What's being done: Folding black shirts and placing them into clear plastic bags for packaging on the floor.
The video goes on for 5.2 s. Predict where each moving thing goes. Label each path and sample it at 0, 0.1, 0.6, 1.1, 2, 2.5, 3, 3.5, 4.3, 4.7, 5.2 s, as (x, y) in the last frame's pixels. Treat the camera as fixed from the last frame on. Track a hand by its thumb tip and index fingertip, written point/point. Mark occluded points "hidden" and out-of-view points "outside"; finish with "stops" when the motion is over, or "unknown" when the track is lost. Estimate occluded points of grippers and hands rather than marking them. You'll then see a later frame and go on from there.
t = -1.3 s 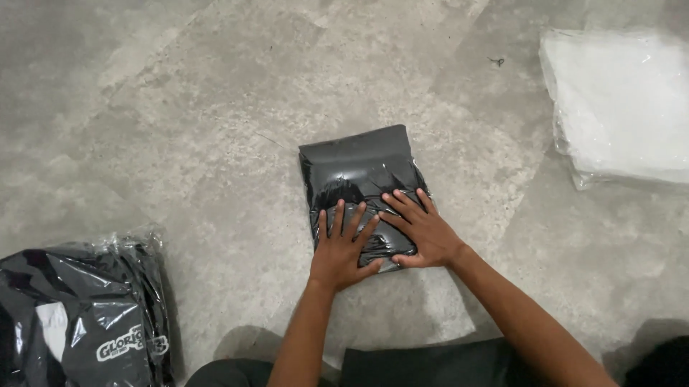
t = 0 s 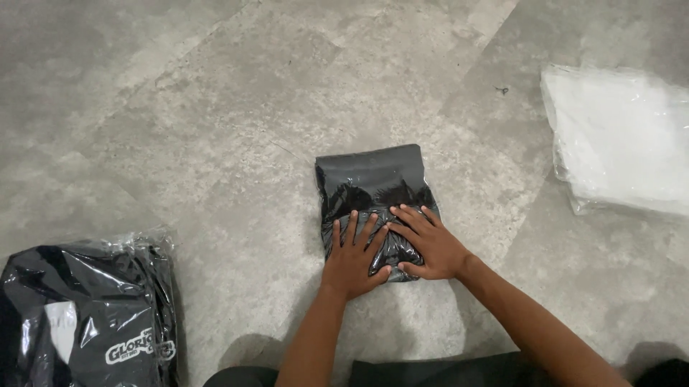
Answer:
black shirt in clear plastic bag: (377, 212) (376, 212) (377, 212) (376, 212) (376, 212) (376, 211) (370, 217) (384, 243) (381, 268) stops
left hand: (389, 268)/(387, 228) (390, 268)/(386, 227) (392, 269)/(386, 228) (391, 269)/(386, 228) (387, 269)/(385, 228) (371, 241)/(380, 224) (416, 280)/(419, 277) (405, 289)/(402, 284) (316, 236)/(318, 212) (375, 260)/(365, 227) (372, 263)/(362, 231)
right hand: (396, 266)/(386, 227) (398, 259)/(386, 226) (361, 209)/(353, 180) (361, 209)/(352, 181) (397, 251)/(389, 233) (409, 203)/(399, 205) (373, 175)/(368, 150) (414, 273)/(405, 263) (393, 344)/(380, 296) (379, 270)/(387, 232) (375, 269)/(381, 234)

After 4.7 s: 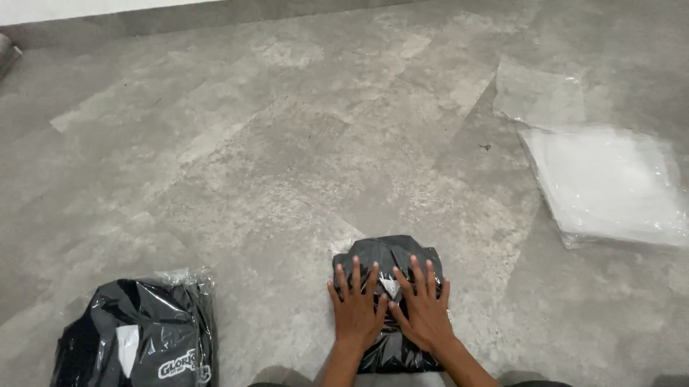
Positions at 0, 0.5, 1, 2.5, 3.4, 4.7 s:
black shirt in clear plastic bag: (390, 304) (388, 306) (390, 304) (135, 363) (120, 370) (133, 360)
left hand: (385, 294)/(375, 264) (383, 297)/(373, 268) (384, 296)/(375, 267) (61, 378)/(50, 375) (110, 352)/(95, 317) (127, 342)/(116, 311)
right hand: (388, 302)/(394, 268) (386, 303)/(390, 271) (390, 301)/(390, 272) (169, 322)/(197, 311) (122, 375)/(125, 324) (128, 365)/(141, 315)

